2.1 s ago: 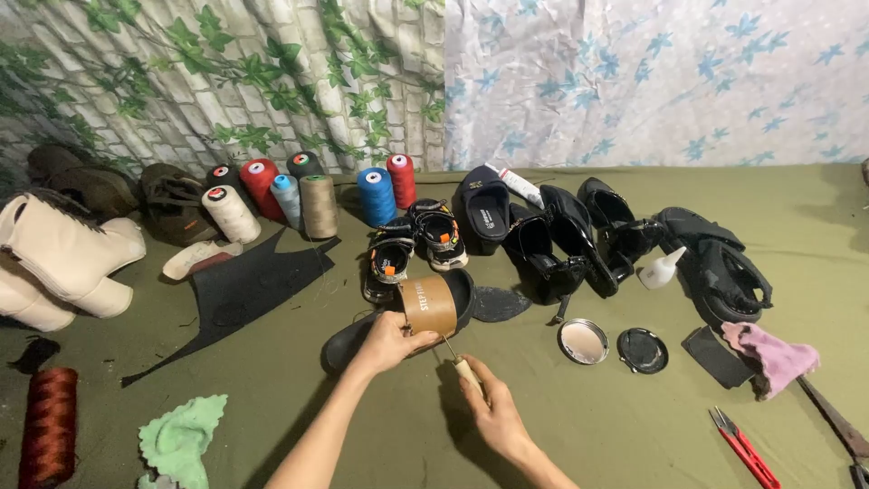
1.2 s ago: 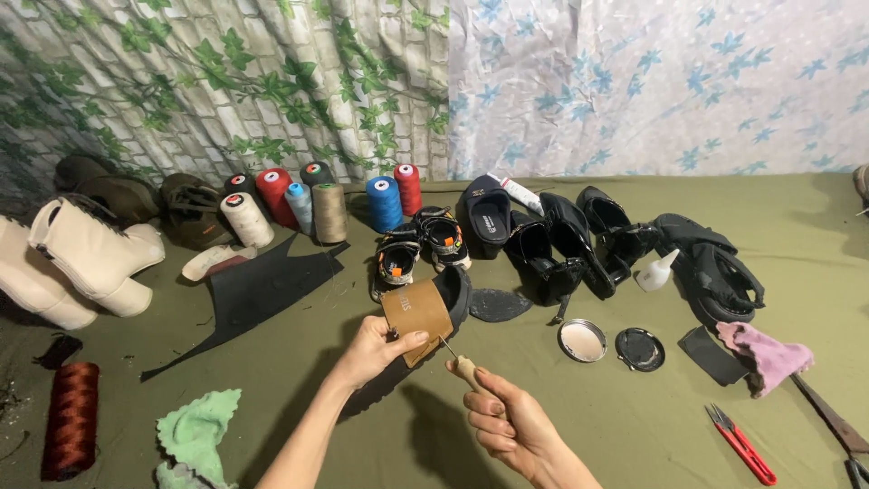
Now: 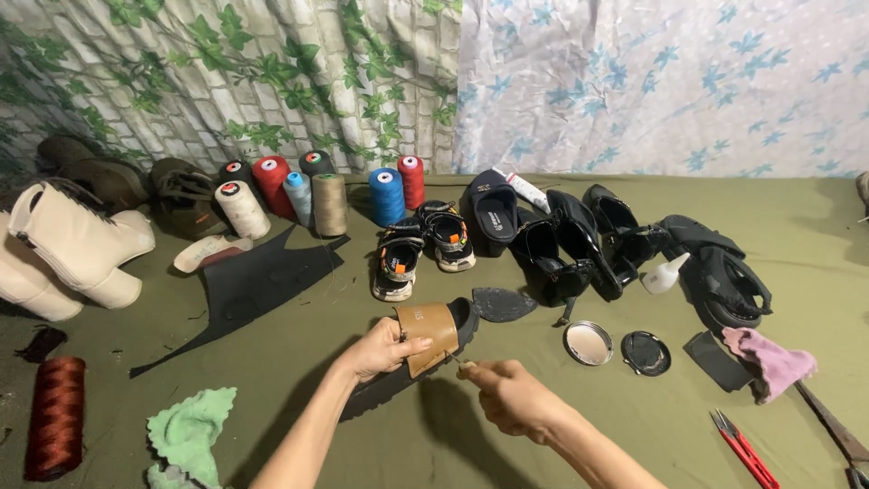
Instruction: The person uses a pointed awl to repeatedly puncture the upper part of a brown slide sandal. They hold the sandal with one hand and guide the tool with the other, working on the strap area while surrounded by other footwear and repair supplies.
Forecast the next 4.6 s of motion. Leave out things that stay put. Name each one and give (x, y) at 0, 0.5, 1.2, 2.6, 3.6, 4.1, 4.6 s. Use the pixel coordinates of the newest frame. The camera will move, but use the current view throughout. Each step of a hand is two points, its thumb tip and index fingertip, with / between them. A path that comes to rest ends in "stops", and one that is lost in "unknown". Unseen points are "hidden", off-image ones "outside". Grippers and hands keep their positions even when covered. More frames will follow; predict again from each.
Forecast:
black slide sandal with brown strap: (417, 349) (414, 349) (411, 343) (411, 341) (425, 367) (452, 352) (465, 343)
awl with wooden handle: (466, 367) (460, 363) (457, 347) (455, 341) (493, 384) (498, 383) (511, 388)
left hand: (431, 345)/(392, 346) (430, 344)/(392, 346) (422, 332)/(390, 338) (424, 330)/(393, 337) (426, 350)/(406, 349) (460, 335)/(467, 344) (485, 337)/(491, 345)
right hand: (469, 368)/(458, 378) (473, 383)/(472, 370) (451, 345)/(456, 355) (450, 339)/(451, 355) (486, 392)/(496, 403) (479, 393)/(516, 402) (493, 400)/(519, 415)

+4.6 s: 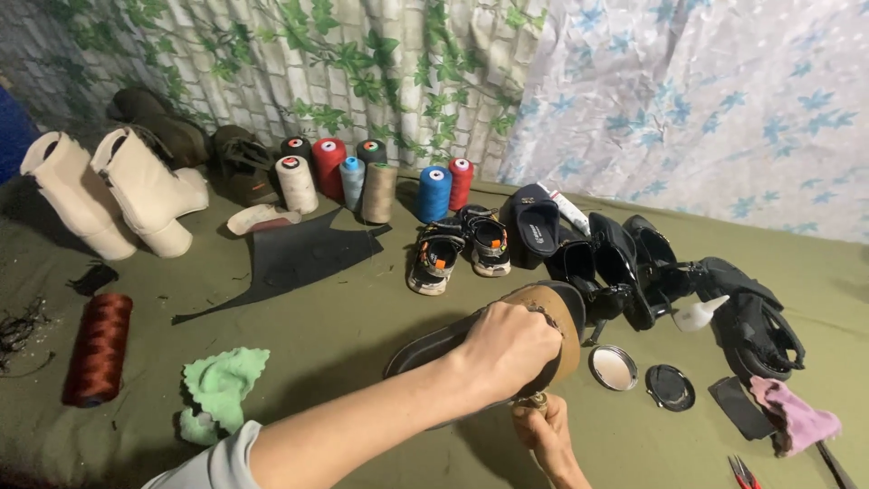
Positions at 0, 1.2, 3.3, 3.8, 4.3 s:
black slide sandal with brown strap: (500, 349) (512, 344) (526, 342) (484, 324) (502, 337)
awl with wooden handle: (536, 402) hidden (574, 416) (518, 379) (528, 383)
left hand: (524, 346)/(530, 355) (529, 380)/(531, 383) (557, 403)/(559, 368) (462, 335)/(477, 328) (492, 331)/(477, 343)
right hand: (517, 411)/(541, 430) (522, 421)/(554, 433) (562, 445)/(569, 449) (504, 383)/(523, 402) (530, 377)/(511, 396)

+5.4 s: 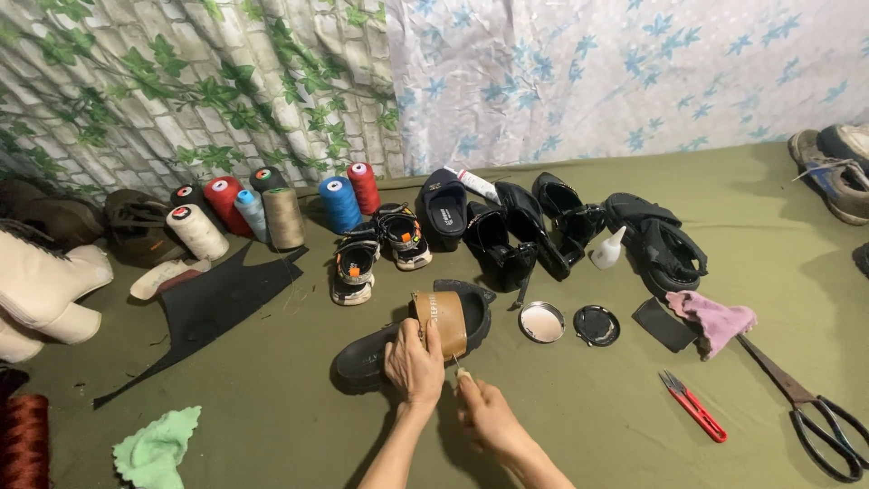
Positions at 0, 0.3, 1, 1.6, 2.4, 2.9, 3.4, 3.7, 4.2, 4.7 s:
black slide sandal with brown strap: (426, 330) (425, 332) (424, 332) (370, 308) (373, 325) (371, 327) (372, 329) (371, 328) (367, 322) (364, 331)
awl with wooden handle: (463, 376) (460, 376) (462, 376) (414, 346) (416, 368) (411, 371) (422, 377) (413, 374) (477, 364) (449, 371)
left hand: (431, 322)/(420, 337) (429, 321)/(419, 336) (428, 321)/(419, 334) (366, 293)/(357, 309) (372, 311)/(365, 325) (372, 313)/(365, 325) (372, 314)/(366, 327) (371, 313)/(365, 327) (369, 308)/(352, 330) (348, 329)/(349, 322)
right hand: (462, 372)/(462, 399) (465, 374)/(458, 392) (470, 377)/(468, 387) (411, 356)/(432, 361) (412, 374)/(430, 388) (410, 368)/(412, 393) (419, 390)/(440, 393) (412, 372)/(417, 402) (475, 371)/(470, 393) (445, 379)/(454, 395)

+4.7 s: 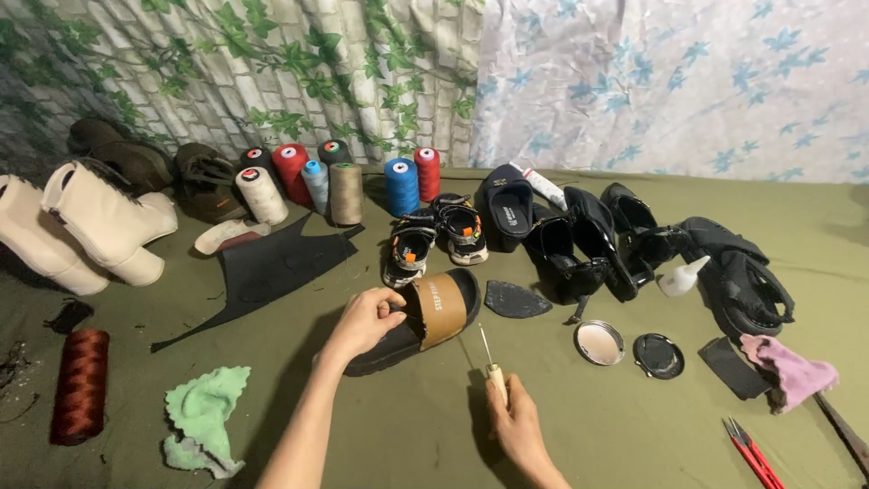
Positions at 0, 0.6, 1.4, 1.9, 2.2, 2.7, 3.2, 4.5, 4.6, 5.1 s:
black slide sandal with brown strap: (414, 321) (409, 321) (416, 316) (412, 306) stops
awl with wooden handle: (496, 376) (492, 380) (486, 371) (470, 346) (467, 341) (466, 339) (465, 340) (466, 334) (468, 334) (464, 341)
left hand: (400, 316)/(402, 310) (297, 290)/(294, 267) (428, 311)/(408, 331) (415, 284)/(406, 304) (414, 282)/(406, 302) (413, 284)/(406, 303) (413, 284)/(406, 303) (416, 285)/(414, 308) (413, 284)/(413, 302) (412, 288)/(408, 314)
right hand: (490, 384)/(497, 401) (487, 389)/(493, 405) (485, 384)/(487, 377) (473, 360)/(482, 352) (468, 356)/(479, 346) (470, 348)/(477, 354) (465, 347)/(475, 354) (465, 333)/(475, 361) (472, 332)/(460, 350) (462, 339)/(466, 365)

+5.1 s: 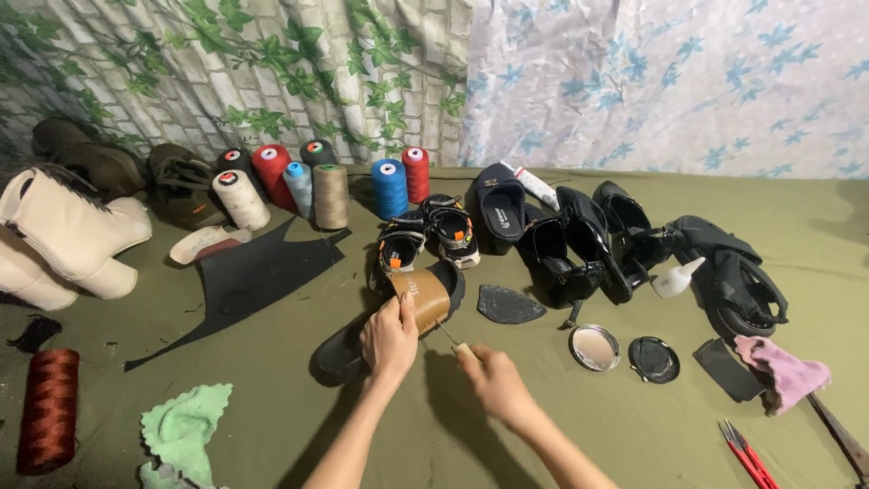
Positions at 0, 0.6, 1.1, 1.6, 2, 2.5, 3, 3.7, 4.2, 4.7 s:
black slide sandal with brown strap: (405, 312) (400, 312) (408, 321) (408, 321) (415, 329) (420, 343) (409, 339) (411, 336) (426, 353) (407, 337)
awl with wooden handle: (460, 350) (453, 352) (464, 362) (469, 371) (470, 369) (479, 346) hidden hidden (485, 369) (471, 365)
left hand: (406, 296)/(401, 323) (420, 328)/(411, 321) (428, 342)/(422, 335) (434, 334)/(414, 348) (432, 322)/(440, 319) (434, 321)/(444, 321) (419, 315)/(430, 323) (415, 316)/(415, 330) (442, 335)/(410, 357) (431, 333)/(394, 361)
right hand: (459, 348)/(463, 375) (452, 367)/(466, 371) (462, 357)/(458, 382) (465, 373)/(464, 383) (469, 366)/(466, 399) (475, 359)/(491, 357) (466, 331)/(464, 339) (449, 323)/(455, 331) (481, 372)/(491, 378) (470, 368)/(486, 395)

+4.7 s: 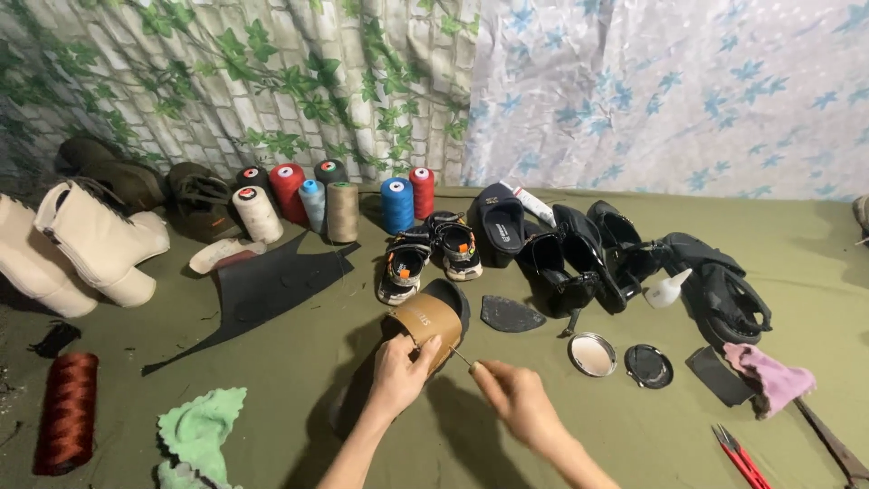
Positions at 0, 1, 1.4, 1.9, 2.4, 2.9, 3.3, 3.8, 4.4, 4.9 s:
black slide sandal with brown strap: (414, 342) (415, 343) (409, 335) (463, 318) (467, 343) (431, 332) (425, 343) (422, 344) (410, 353) (414, 357)
awl with wooden handle: (475, 368) (479, 373) (480, 348) (503, 363) (492, 366) (481, 370) (471, 377) (464, 353) (467, 350) (476, 362)
left hand: (437, 338)/(402, 365) (437, 337)/(402, 364) (452, 324)/(425, 357) (468, 344)/(475, 325) (511, 383)/(502, 390) (458, 357)/(443, 348) (444, 356)/(428, 367) (437, 342)/(432, 347) (401, 350)/(406, 332) (407, 344)/(412, 340)
right hand: (474, 371)/(489, 396) (486, 365)/(465, 375) (480, 351)/(477, 349) (506, 353)/(507, 383) (507, 359)/(518, 392) (481, 351)/(488, 390) (470, 375)/(477, 395) (469, 368)/(472, 366) (469, 356)/(473, 354) (479, 368)/(480, 365)

